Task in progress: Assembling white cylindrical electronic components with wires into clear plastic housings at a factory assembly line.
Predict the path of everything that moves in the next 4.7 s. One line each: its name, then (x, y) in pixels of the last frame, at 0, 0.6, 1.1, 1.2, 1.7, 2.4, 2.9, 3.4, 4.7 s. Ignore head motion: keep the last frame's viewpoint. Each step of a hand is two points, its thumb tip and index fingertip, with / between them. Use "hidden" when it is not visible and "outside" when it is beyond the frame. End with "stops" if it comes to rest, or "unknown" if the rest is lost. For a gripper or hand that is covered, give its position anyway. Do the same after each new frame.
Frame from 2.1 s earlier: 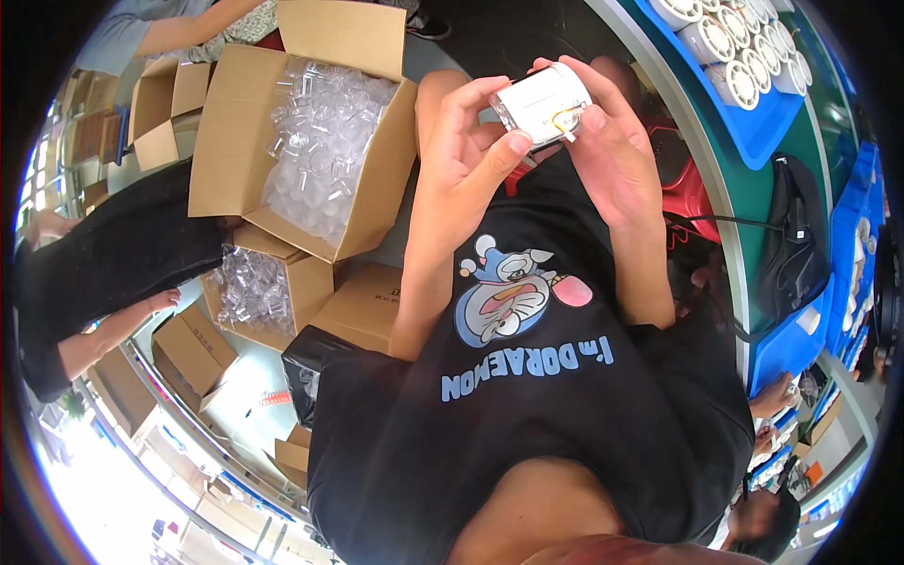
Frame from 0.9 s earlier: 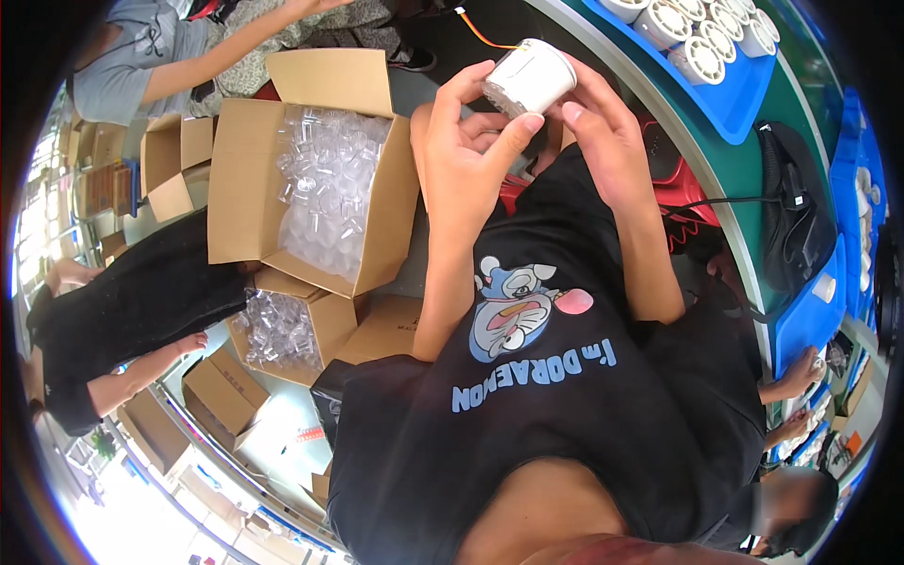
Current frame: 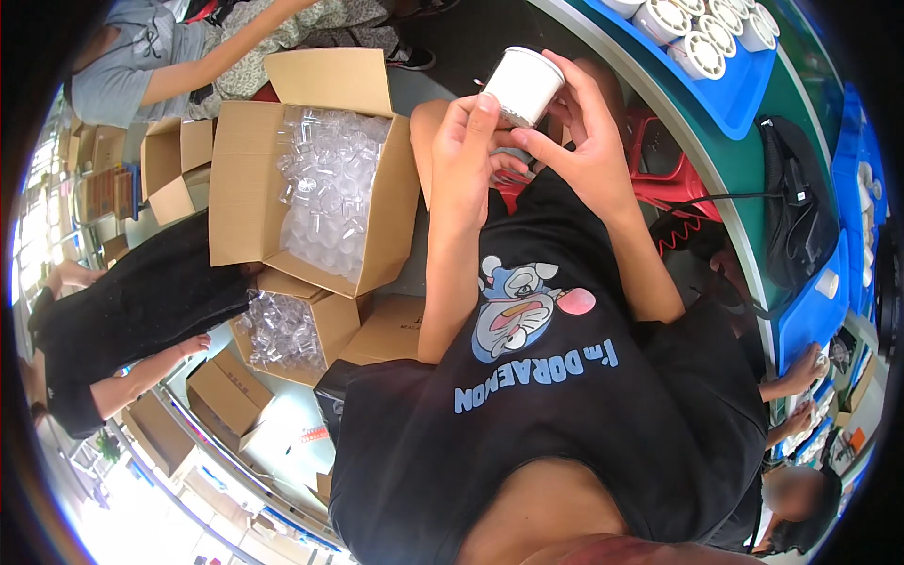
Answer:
white cylindrical component with wire: (524, 85) (522, 91) (526, 88) (524, 86) (533, 94) (525, 96) (536, 96) (535, 96) (538, 104)
clear plastic housing: (520, 90) (519, 96) (523, 94) (523, 91) (531, 101) (523, 101) (532, 102) (532, 101) (535, 108)
left hand: (493, 100)/(496, 97) (520, 109)/(489, 87) (501, 104)/(496, 89) (509, 110)/(497, 91) (537, 134)/(488, 91) (483, 98)/(511, 93) (484, 93)/(525, 92) (501, 97)/(520, 92) (554, 145)/(510, 88)
right hand: (524, 134)/(548, 59) (524, 130)/(551, 68) (528, 127)/(559, 67) (528, 128)/(558, 67) (532, 143)/(566, 69) (522, 133)/(557, 59) (530, 130)/(559, 71) (529, 142)/(558, 74) (553, 160)/(564, 77)

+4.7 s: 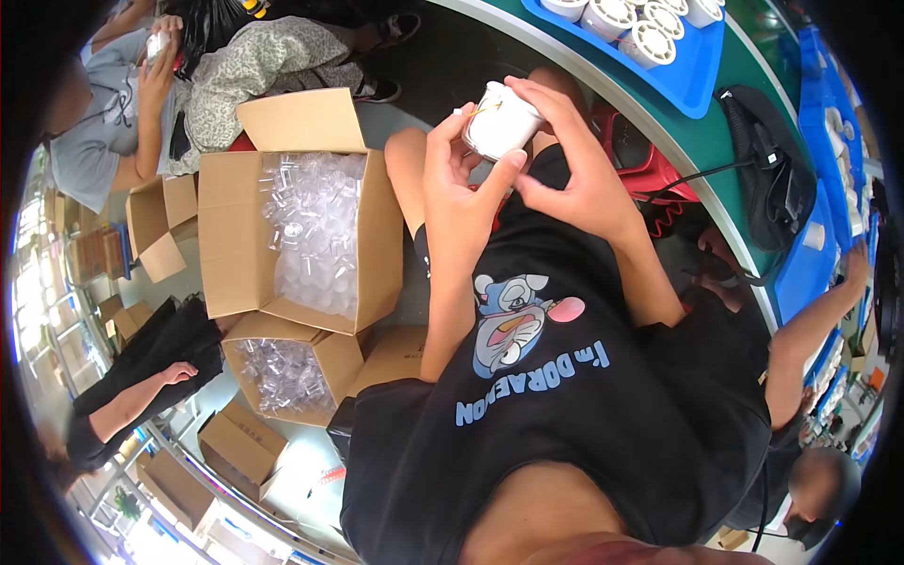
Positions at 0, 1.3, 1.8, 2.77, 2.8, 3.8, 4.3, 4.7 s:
white cylindrical component with wire: (503, 120) outside hidden hidden hidden outside stops
clear plastic housing: (500, 124) outside hidden hidden hidden outside stops
white cylindrical component with wire: hidden hidden hidden outside outside (354, 19) (326, 10) (315, 35)
clear plastic housing: hidden hidden hidden hidden hidden (402, 250) (394, 269) (393, 269)
left hand: (523, 157)/(474, 109) outside (418, 138)/(421, 136) (343, 221)/(331, 226) (337, 213)/(324, 220) (413, 250)/(393, 249) (406, 267)/(386, 267) (402, 266)/(385, 264)
right hand: (525, 172)/(523, 90) outside (733, 8)/outside outside outside (358, 3)/(344, 14) outside/(314, 5) (322, 16)/(307, 31)

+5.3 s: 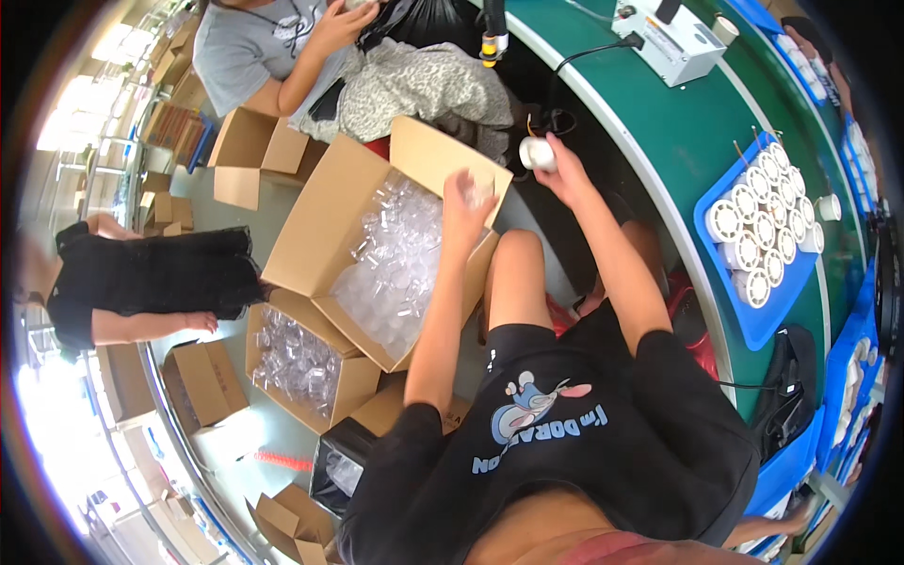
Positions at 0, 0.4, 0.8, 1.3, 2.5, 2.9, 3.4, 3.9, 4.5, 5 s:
white cylindrical component with wire: (537, 154) (602, 257) (591, 268) (640, 270) (643, 328) (623, 331) (614, 325) (620, 310) stops
clear plastic housing: (477, 191) (496, 103) (518, 122) (569, 277) (603, 332) (603, 334) (605, 327) (612, 313) stops
left hand: (496, 203)/(467, 176) (513, 101)/(495, 92) (526, 132)/(515, 111) (571, 299)/(565, 250) (621, 373)/(627, 313) (621, 372)/(626, 315) (620, 363)/(618, 311) (614, 359)/(605, 301) (609, 334)/(590, 292) (621, 340)/(596, 298)
right hand: (551, 135)/(540, 140) (621, 241)/(604, 241) (611, 256)/(598, 250) (636, 284)/(652, 255) (664, 366)/(676, 320) (652, 360)/(656, 311) (649, 346)/(643, 304) (666, 320)/(641, 290) (625, 355)/(649, 298) (614, 344)/(648, 295)

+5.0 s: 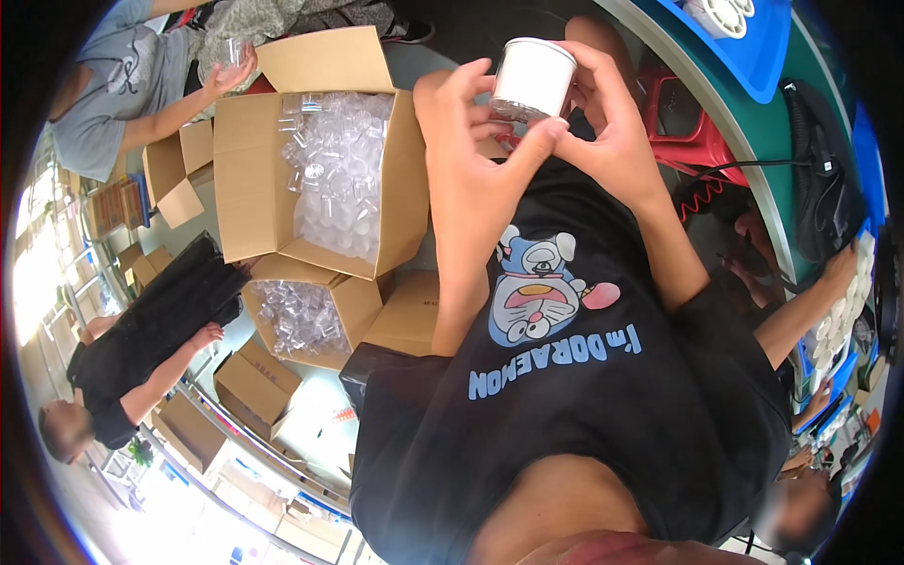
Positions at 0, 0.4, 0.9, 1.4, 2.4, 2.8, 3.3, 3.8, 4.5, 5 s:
white cylindrical component with wire: (534, 78) (537, 74) (503, 92) (573, 34) hidden hidden hidden hidden hidden hidden
clear plastic housing: (530, 88) (536, 81) (500, 95) (571, 36) hidden hidden hidden hidden hidden hidden
clear plastic housing: hidden hidden hidden hidden hidden hidden (363, 132) outside (330, 7) (400, 175)
left hand: (546, 112)/(489, 78) (499, 94)/(503, 74) (427, 76)/(495, 54) (474, 21)/(549, 15) (389, 166)/(388, 167) (381, 106)/(361, 121) (348, 131)/(356, 124) outside outside/(363, 1) (408, 168)/(408, 166)
right hand: (545, 124)/(559, 45) (537, 120)/(565, 42) (507, 139)/(534, 57) (578, 87)/(598, 19) unknown

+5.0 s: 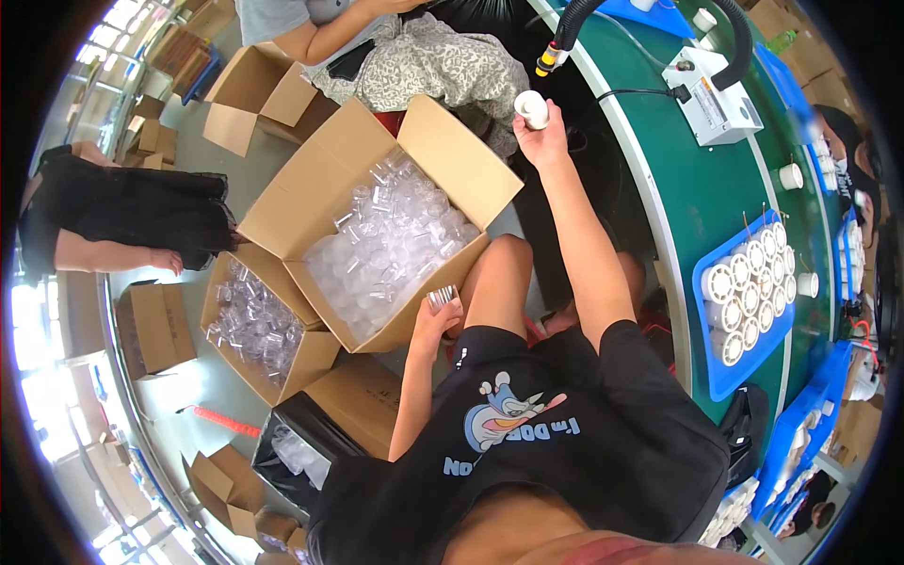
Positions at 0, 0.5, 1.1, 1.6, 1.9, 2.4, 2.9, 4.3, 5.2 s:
white cylindrical component with wire: (531, 109) (524, 102) (606, 280) (624, 338) (628, 342) (598, 342) (598, 341) (605, 328) (607, 330)
clear plastic housing: (444, 298) (442, 293) (541, 267) (584, 325) (584, 332) (586, 343) (590, 343) (595, 332) (599, 334)
left hand: (456, 300)/(452, 294) (459, 297)/(442, 281) (543, 299)/(542, 244) (578, 352)/(603, 301) (577, 366)/(599, 310) (583, 371)/(596, 317) (584, 374)/(595, 319) (584, 363)/(583, 307) (596, 373)/(590, 319)
right hand: (550, 99)/(532, 99) (528, 101)/(538, 94) (611, 301)/(601, 267) (627, 362)/(643, 329) (639, 366)/(654, 320) (617, 365)/(625, 319) (622, 364)/(621, 314) (629, 352)/(625, 318) (639, 346)/(624, 314)

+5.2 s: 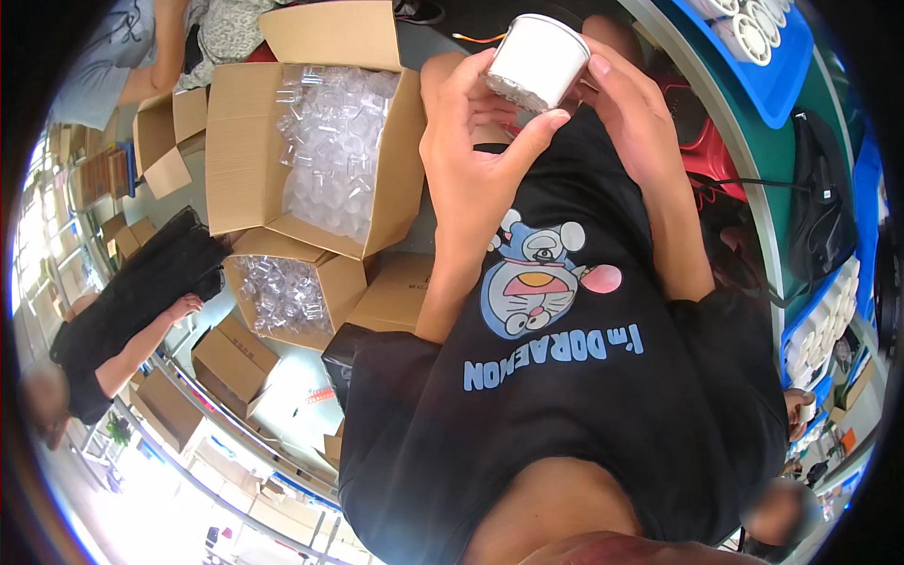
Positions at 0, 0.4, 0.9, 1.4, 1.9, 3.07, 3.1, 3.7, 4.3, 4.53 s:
white cylindrical component with wire: (540, 61) (539, 58) (525, 58) (530, 64) (535, 69) (521, 78) (521, 80) (515, 90) (628, 86) (758, 28)
clear plastic housing: (533, 71) (533, 66) (522, 66) (529, 71) (533, 74) (519, 81) (519, 83) (513, 93) (623, 90) (754, 28)
left hand: (562, 123)/(499, 57) (565, 112)/(500, 58) (504, 78)/(512, 63) (562, 116)/(473, 55) (501, 91)/(511, 70) (436, 45)/(517, 32) (434, 47)/(517, 33) (425, 53)/(515, 54) (591, 15)/(639, 43) outside
right hand: (605, 63)/(561, 37) (603, 59)/(564, 34) (551, 113)/(560, 25) (551, 117)/(560, 32) (548, 121)/(571, 33) (529, 120)/(556, 49) (530, 122)/(556, 50) (519, 134)/(550, 65) (635, 107)/(644, 54) (766, 42)/(777, 25)

